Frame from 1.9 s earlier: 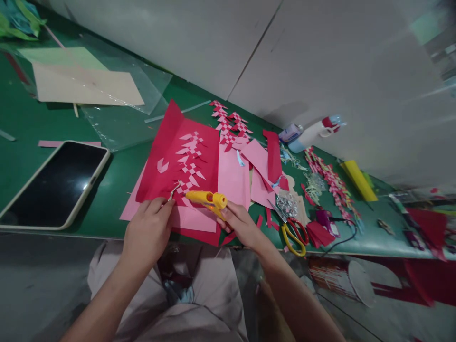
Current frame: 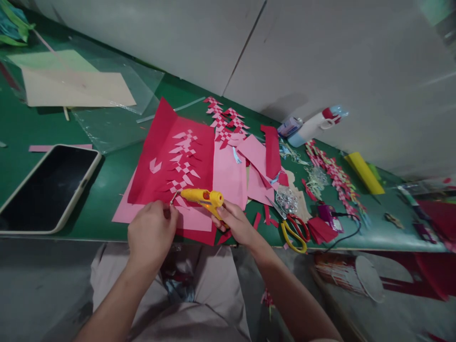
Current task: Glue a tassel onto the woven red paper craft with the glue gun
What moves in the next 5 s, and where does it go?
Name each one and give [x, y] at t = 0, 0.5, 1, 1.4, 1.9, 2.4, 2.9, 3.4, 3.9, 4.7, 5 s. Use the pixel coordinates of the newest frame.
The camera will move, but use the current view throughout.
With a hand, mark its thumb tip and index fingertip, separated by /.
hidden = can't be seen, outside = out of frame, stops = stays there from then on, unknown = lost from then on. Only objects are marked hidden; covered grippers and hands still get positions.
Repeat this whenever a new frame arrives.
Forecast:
left hand: [171, 206]/[165, 211] [171, 206]/[166, 211] [171, 206]/[166, 211] [172, 206]/[166, 211] [171, 206]/[166, 211] [172, 207]/[167, 213] [174, 208]/[169, 211] [167, 216]/[172, 199] [174, 216]/[173, 203] [172, 220]/[172, 207] [172, 221]/[172, 208]
right hand: [216, 205]/[210, 212] [220, 206]/[214, 214] [217, 207]/[212, 215] [217, 206]/[212, 214] [215, 206]/[209, 213] [215, 206]/[209, 213] [209, 207]/[206, 215] [217, 199]/[211, 210] [215, 199]/[210, 210] [221, 193]/[204, 202] [219, 195]/[204, 204]

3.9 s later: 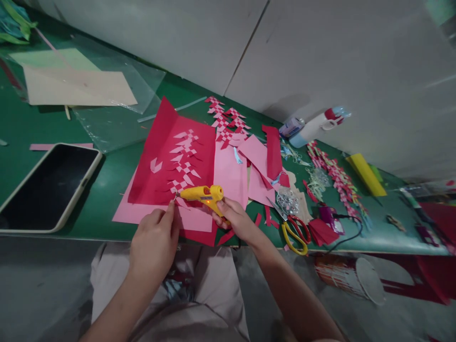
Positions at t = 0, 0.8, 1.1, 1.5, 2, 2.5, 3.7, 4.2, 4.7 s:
yellow hot glue gun: [207, 195] [212, 193] [208, 194] [211, 193] [213, 196] [209, 196] [210, 195] [212, 195] [256, 198]
pale green tassel: [175, 200] [174, 202] [174, 202] [173, 202] [173, 202] [173, 202] [173, 202] [173, 202] [170, 212]
left hand: [174, 217]/[173, 203] [172, 220]/[172, 208] [172, 221]/[172, 208] [172, 221]/[173, 208] [172, 221]/[172, 207] [172, 221]/[172, 208] [172, 221]/[172, 207] [172, 222]/[172, 208] [167, 224]/[169, 213]
right hand: [216, 199]/[210, 210] [222, 194]/[205, 203] [219, 195]/[204, 204] [221, 194]/[205, 204] [220, 197]/[206, 207] [218, 197]/[207, 207] [219, 194]/[203, 203] [221, 191]/[204, 201] [257, 200]/[236, 205]

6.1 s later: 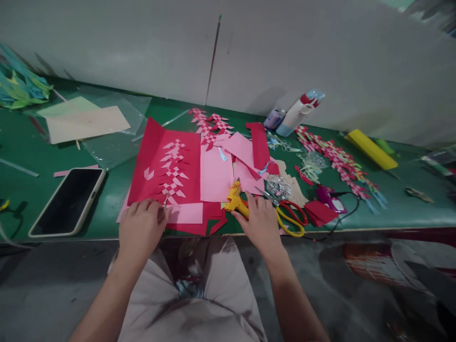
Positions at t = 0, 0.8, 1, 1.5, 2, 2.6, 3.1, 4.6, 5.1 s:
pale green tassel: [165, 204] [164, 203] [164, 204] [159, 222] [159, 222] [159, 222] [159, 222] hidden hidden
woven red and pink paper craft: [173, 171] [173, 171] [173, 171] [173, 171] [173, 171] [178, 175] [175, 176] [144, 120] [147, 113]
left hand: [167, 209]/[159, 208] [162, 202]/[156, 206] [164, 206]/[157, 211] [139, 217]/[136, 217] [141, 198]/[143, 194] [179, 150]/[177, 146] [179, 143]/[174, 143] unknown
right hand: [234, 210]/[246, 193] [175, 216]/[176, 203] [175, 217]/[177, 205] [170, 217]/[168, 203] [185, 174]/[182, 173] [184, 146]/[181, 137] unknown

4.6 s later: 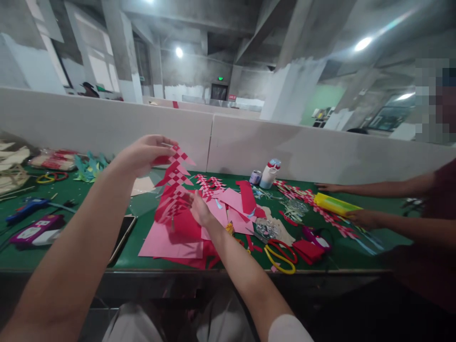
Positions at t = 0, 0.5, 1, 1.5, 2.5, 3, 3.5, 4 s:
pale green tassel: hidden hidden hidden [177, 225] [202, 220] [197, 214] [192, 208] [192, 208]
woven red and pink paper craft: [175, 184] [177, 182] [177, 179] [178, 178] [193, 192] stops
left hand: [178, 154]/[178, 148] [179, 147]/[180, 142] stops
right hand: [196, 188]/[183, 193] [198, 190]/[182, 197] [199, 195]/[183, 203] [178, 221]/[177, 218] [201, 218]/[200, 222] [196, 205]/[194, 209] [192, 198]/[192, 205] [158, 212]/[162, 215]

